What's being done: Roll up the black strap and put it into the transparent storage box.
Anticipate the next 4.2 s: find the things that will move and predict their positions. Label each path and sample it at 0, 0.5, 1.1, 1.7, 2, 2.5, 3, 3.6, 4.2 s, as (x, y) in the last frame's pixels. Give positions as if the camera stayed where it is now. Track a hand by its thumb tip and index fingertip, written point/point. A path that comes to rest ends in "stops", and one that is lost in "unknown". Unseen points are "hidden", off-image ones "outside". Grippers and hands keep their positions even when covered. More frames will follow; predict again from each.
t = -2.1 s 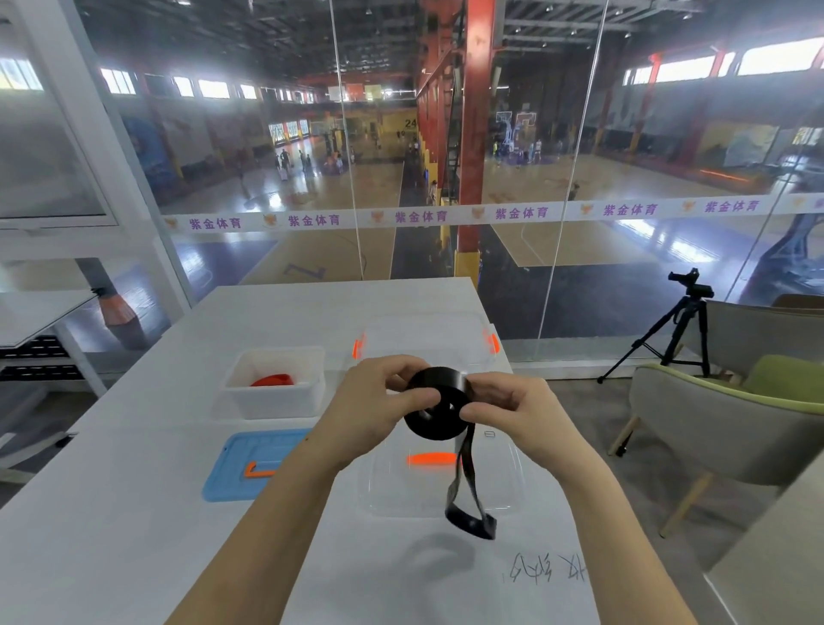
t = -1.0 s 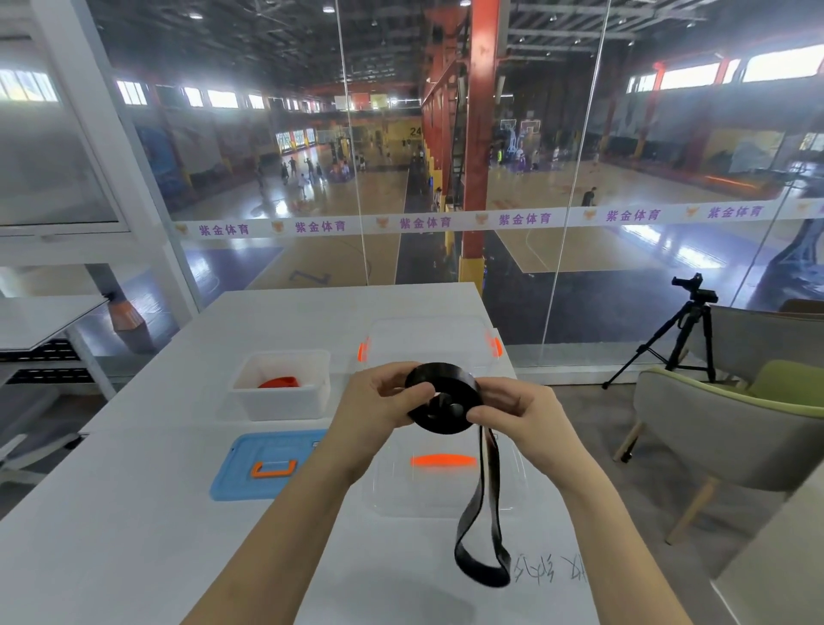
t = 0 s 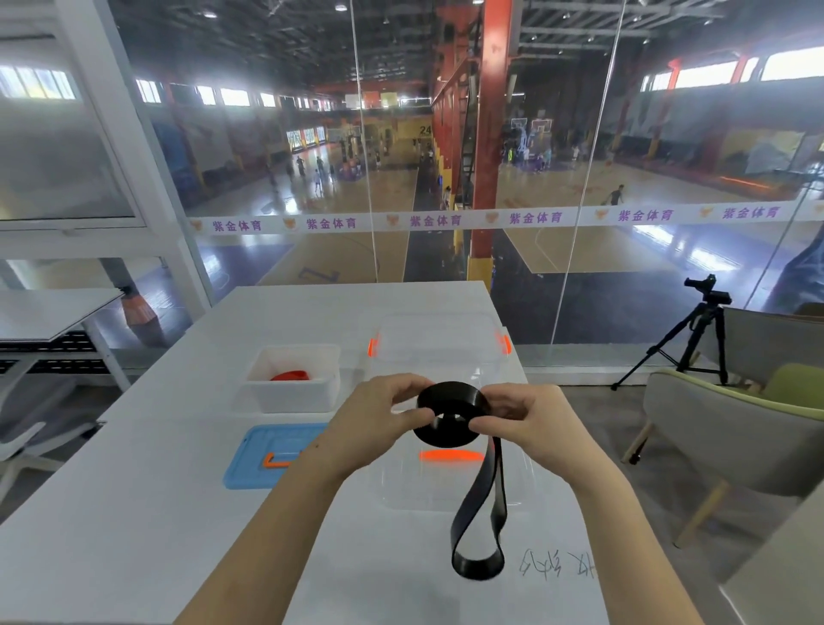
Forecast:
left hand: (432, 412)/(441, 388) (433, 399)/(441, 384) (440, 398)/(446, 394) (444, 410)/(449, 384) (433, 399)/(446, 393) (446, 409)/(453, 402) (435, 401)/(449, 382) (440, 392)/(454, 380) (437, 407)/(443, 404)
right hand: (475, 423)/(467, 401) (470, 418)/(465, 387) (462, 418)/(454, 396) (469, 421)/(464, 407) (473, 417)/(465, 391) (468, 421)/(461, 402) (482, 411)/(478, 391) (485, 405)/(477, 382) (458, 409)/(452, 391)

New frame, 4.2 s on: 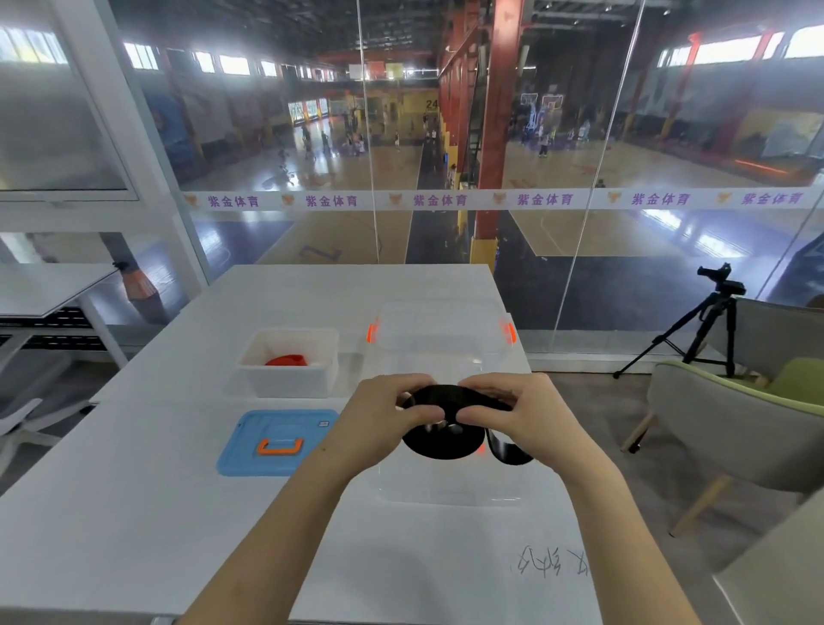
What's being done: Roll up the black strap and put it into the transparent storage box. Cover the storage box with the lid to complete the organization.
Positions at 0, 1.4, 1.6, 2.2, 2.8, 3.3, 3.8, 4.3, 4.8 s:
black strap: (447, 421) (312, 381) (318, 370) (387, 321) (405, 338) (402, 349) stops
left hand: (439, 410)/(446, 407) (303, 364)/(312, 363) (309, 354)/(316, 353) (376, 308)/(380, 312) (405, 342)/(372, 311) (405, 346)/(375, 310) (405, 346)/(375, 311) (397, 348)/(384, 331) (395, 434)/(380, 418)
right hand: (462, 413)/(456, 393) (336, 364)/(337, 352) (337, 366)/(341, 348) (399, 319)/(404, 318) (411, 334)/(420, 335) (411, 350)/(418, 342) (413, 347)/(420, 348) (425, 337)/(426, 330) (480, 439)/(488, 427)

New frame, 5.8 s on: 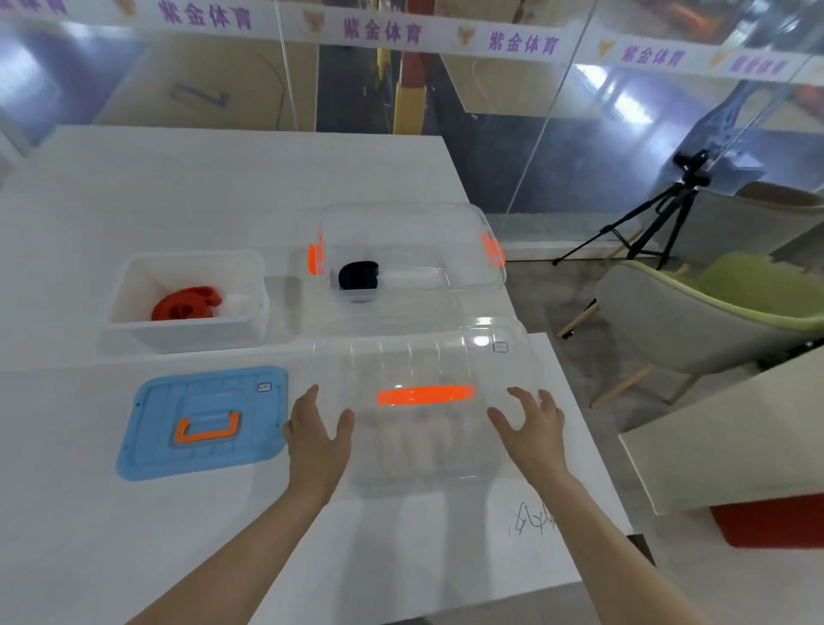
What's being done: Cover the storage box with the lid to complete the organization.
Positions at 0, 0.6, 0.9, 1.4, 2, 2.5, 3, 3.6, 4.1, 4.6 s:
clear lid with orange handle: (426, 398) (412, 281) (414, 248) stops
blue lid with orange handle: (206, 421) (206, 421) (206, 421) (206, 421) (206, 421) (206, 421) (209, 418) (190, 408) (171, 314) (187, 285)
left hand: (345, 410)/(314, 389) (332, 263)/(312, 257) (347, 218)/(329, 224) (377, 280)/(334, 242) (367, 268)/(330, 240) (231, 349)/(214, 323) (155, 433)/(140, 409) (121, 435)/(103, 407) (89, 328)/(73, 308) (138, 296)/(118, 300)
right hand: (490, 411)/(507, 391) (477, 290)/(487, 281) (476, 248)/(484, 245) (464, 259)/(477, 245) (444, 256)/(456, 240) (296, 335)/(303, 317) (246, 422)/(268, 396) (220, 421)/(246, 399) (203, 330)/(223, 313) (210, 289)/(229, 278)

